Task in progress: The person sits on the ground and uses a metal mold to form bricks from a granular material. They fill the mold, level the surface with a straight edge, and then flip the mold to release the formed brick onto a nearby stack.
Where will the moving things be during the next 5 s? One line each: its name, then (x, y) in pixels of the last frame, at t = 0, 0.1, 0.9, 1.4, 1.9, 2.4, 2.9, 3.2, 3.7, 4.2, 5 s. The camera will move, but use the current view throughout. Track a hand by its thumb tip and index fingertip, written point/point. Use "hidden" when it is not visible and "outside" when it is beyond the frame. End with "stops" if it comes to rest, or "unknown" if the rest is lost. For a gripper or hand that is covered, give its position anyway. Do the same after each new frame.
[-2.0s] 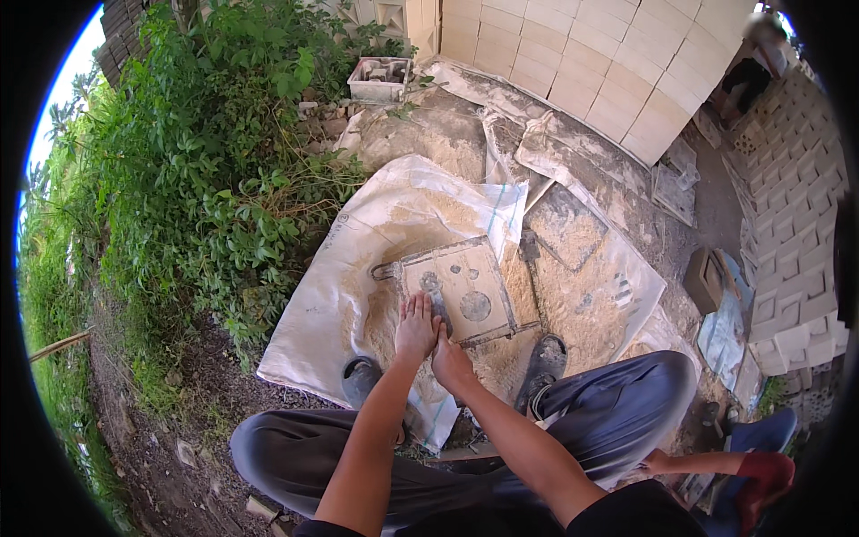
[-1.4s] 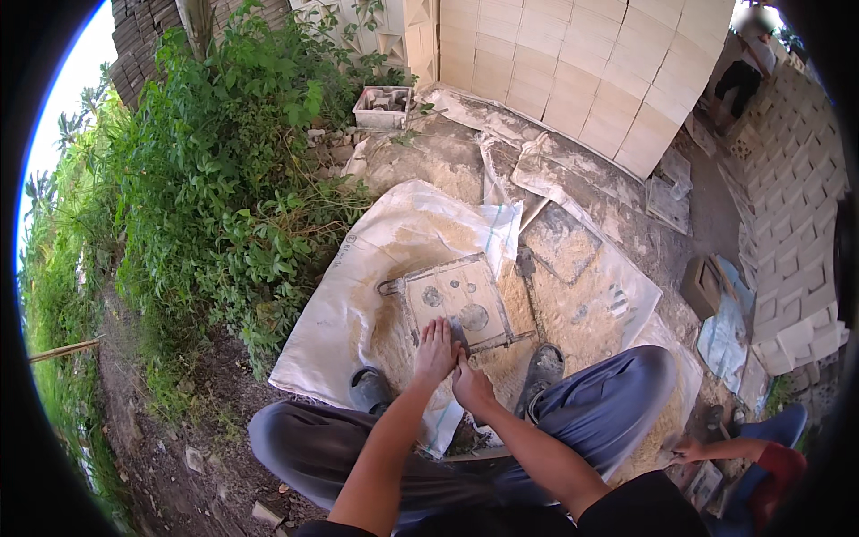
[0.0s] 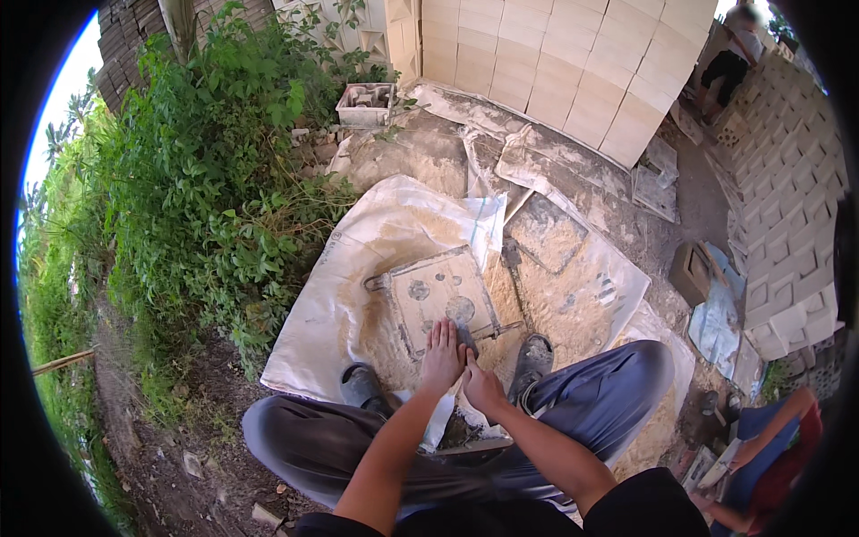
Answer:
flat metal scraper: (464, 340) (462, 313) (475, 337) (430, 306) (423, 334) (452, 379) (523, 270) (540, 288) (557, 268) (559, 290) (559, 290)
square board with one dark face and one tan face: (546, 232) (546, 232) (546, 232) (546, 232) (546, 232) (546, 232) (546, 232) (546, 232) (546, 232) (542, 237) (530, 199)
left hand: (463, 346)/(448, 323) (460, 320)/(448, 296) (475, 346)/(460, 323) (430, 315)/(416, 293) (424, 343)/(409, 322) (442, 377)/(436, 371) (407, 317)/(404, 315) (398, 332)/(368, 337) (483, 265)/(485, 250) (514, 234)/(499, 230) (533, 179)/(523, 175)
right hand: (466, 371)/(471, 352) (464, 343)/(468, 325) (475, 368)/(480, 349) (435, 340)/(440, 322) (429, 366)/(432, 346) (461, 393)/(464, 387) (527, 293)/(541, 267) (522, 319)/(528, 311) (533, 271)/(532, 275) (561, 263)/(560, 271) (555, 193)/(565, 169)

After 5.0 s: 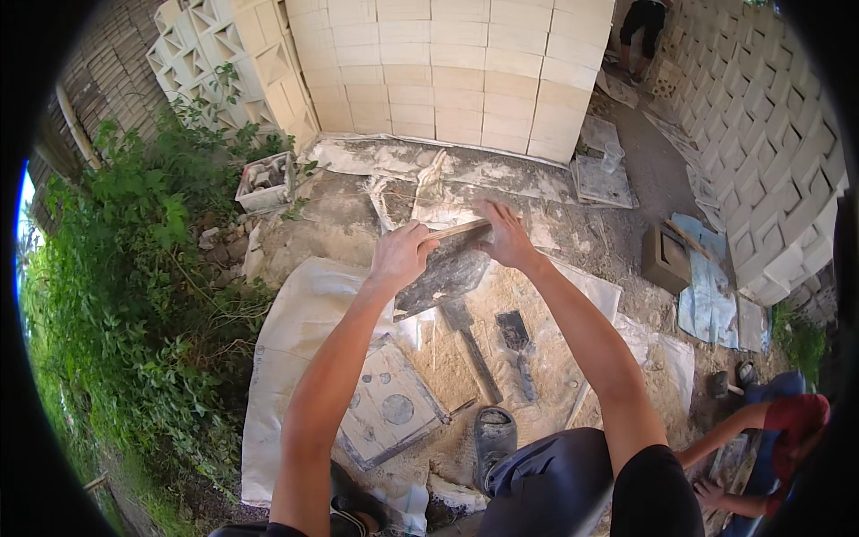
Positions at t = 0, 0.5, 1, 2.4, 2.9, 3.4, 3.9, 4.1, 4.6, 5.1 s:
square board with one dark face and one tan face: (443, 266) (365, 313) (365, 381) (379, 371) (379, 340) (405, 294) (359, 284) (337, 290) (336, 300) (332, 311)
left hand: (437, 243)/(424, 240) (294, 338)/(320, 342) (315, 410)/(323, 404) (332, 407)/(338, 403) (318, 377)/(327, 371) (385, 423)/(351, 400) (385, 423)/(348, 401) (387, 423)/(351, 401) (347, 399)/(343, 394) (291, 430)/(294, 422)
right hand: (476, 243)/(480, 211) (410, 340)/(395, 333) (402, 377)/(415, 373) (414, 373)/(420, 373) (423, 345)/(424, 347) (437, 312)/(441, 310) (386, 295)/(394, 288) (360, 307)/(366, 293) (365, 304)/(346, 293) (351, 419)/(347, 383)

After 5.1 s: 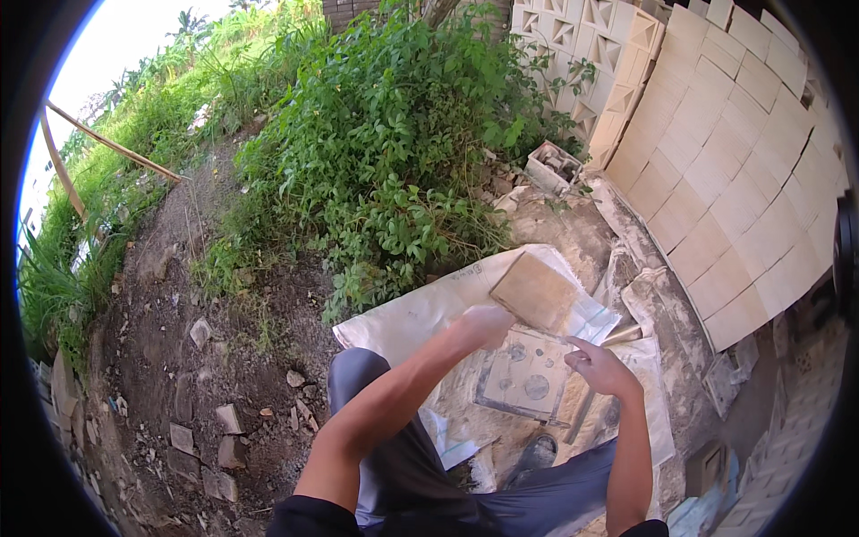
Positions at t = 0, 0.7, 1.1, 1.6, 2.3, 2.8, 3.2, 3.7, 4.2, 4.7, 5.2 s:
left hand: (504, 334)/(507, 331) (518, 347)/(525, 289) (525, 397)/(516, 356) (480, 381)/(462, 380) (269, 486)/(280, 490) (222, 393)/(238, 398) (292, 250)/(310, 264) (263, 275)/(270, 290) (322, 255)/(332, 266) (354, 323)/(360, 335) (453, 319)/(447, 323)
right hand: (568, 364)/(572, 343) (531, 346)/(562, 307) (521, 373)/(528, 346) (539, 428)/(540, 405) (392, 311)/(399, 317) (373, 296)/(383, 305) (584, 431)/(598, 423) outside outside (389, 510)/(398, 505) (424, 467)/(431, 468)

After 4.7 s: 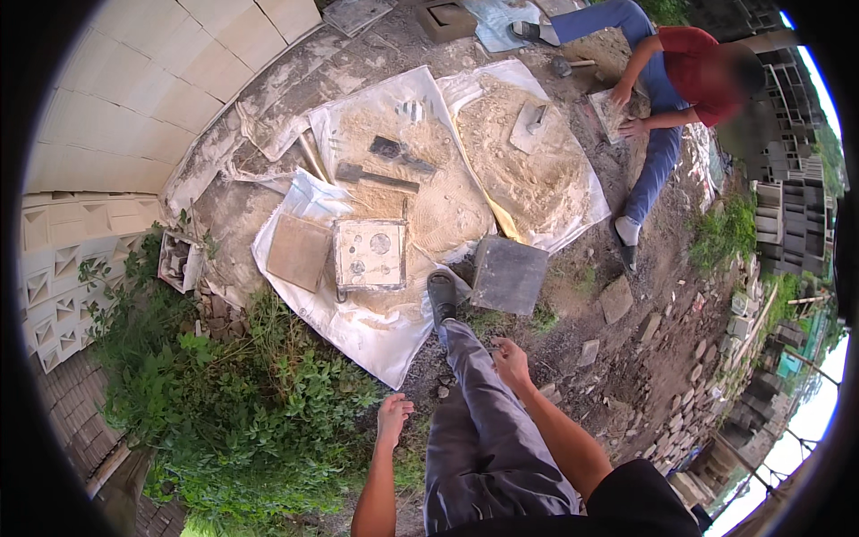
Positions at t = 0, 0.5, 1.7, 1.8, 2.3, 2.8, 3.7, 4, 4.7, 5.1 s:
gray concrete breeze block: (444, 19) (444, 19) (444, 19) (444, 19) (444, 19) (444, 19) (455, 23) (448, 18) (424, 58) (372, 117)
left hand: (402, 404)/(405, 396) (370, 350)/(371, 348) (353, 283)/(354, 286) (370, 260)/(371, 265) (394, 86)/(398, 93) (429, 40)/(422, 47) (450, 32)/(442, 44) (422, 14)/(435, 31) (406, 74)/(421, 74) (375, 143)/(381, 133)
right hand: (498, 353)/(495, 344) (467, 349)/(466, 340) (516, 206)/(512, 204) (518, 185)/(513, 187) (501, 61)/(502, 65) (489, 38)/(497, 42) (474, 13)/(474, 31) (471, 7)/(470, 24) (434, 34)/(443, 48) (356, 91)/(375, 94)

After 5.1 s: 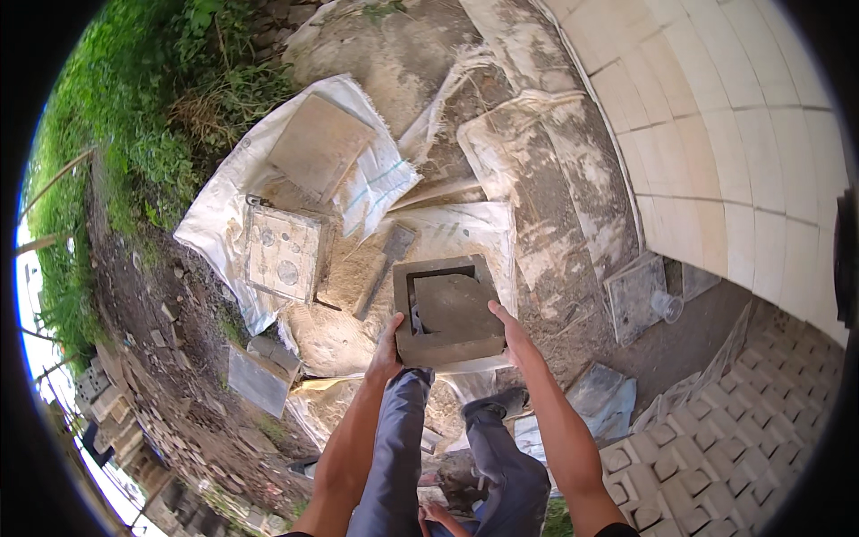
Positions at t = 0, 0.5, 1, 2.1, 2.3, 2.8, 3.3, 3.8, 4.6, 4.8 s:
square board with one dark face and one tan face: (319, 146) (319, 146) (319, 146) (328, 149) (323, 140) (383, 160) (401, 191) stops
gray concrete breeze block: (447, 310) (398, 185) (400, 182) (424, 196) (424, 196) (424, 196) hidden hidden hidden hidden
left hand: (399, 313)/(418, 317) (355, 210)/(378, 207) (369, 203)/(379, 209) (324, 180)/(324, 192) (302, 174)/(313, 183) (328, 206)/(325, 197) (355, 220)/(338, 218) (368, 206)/(355, 212) (406, 195)/(379, 178) (407, 193)/(385, 175)
right hand: (493, 305)/(489, 311) (423, 152)/(432, 167) (424, 149)/(434, 161) (358, 127)/(370, 114) (352, 107)/(365, 106) (402, 94)/(384, 104) (436, 157)/(437, 135) (439, 157)/(443, 139) (417, 195)/(405, 163) (420, 195)/(406, 163)

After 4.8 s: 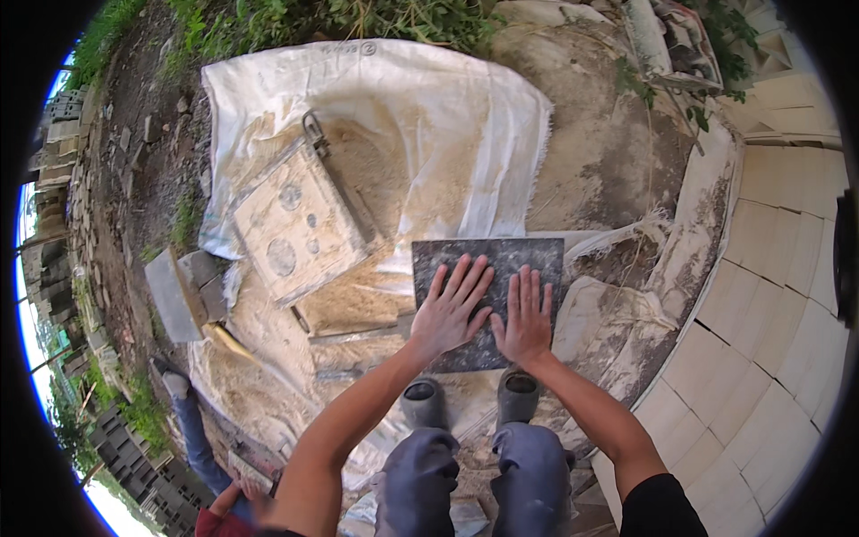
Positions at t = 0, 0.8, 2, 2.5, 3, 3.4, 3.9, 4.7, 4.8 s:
square metal brick mold: (298, 223) (298, 223) (320, 236) (312, 232) (316, 231) (318, 233) (305, 228) (301, 249) (301, 249)
left hand: (489, 311)/(487, 269) (445, 294)/(457, 275) (273, 174)/(289, 189) (270, 173)/(282, 187) (265, 181)/(281, 200) (266, 208)/(274, 197) (269, 193)/(275, 178) (266, 301)/(266, 301) (291, 303)/(295, 306)
right hand: (495, 316)/(517, 276) (467, 353)/(469, 339) (353, 297)/(350, 283) (347, 294)/(347, 283) (349, 296)/(346, 285) (344, 304)/(347, 304) (325, 318)/(329, 319) (266, 295)/(271, 284) (267, 293)/(272, 281)

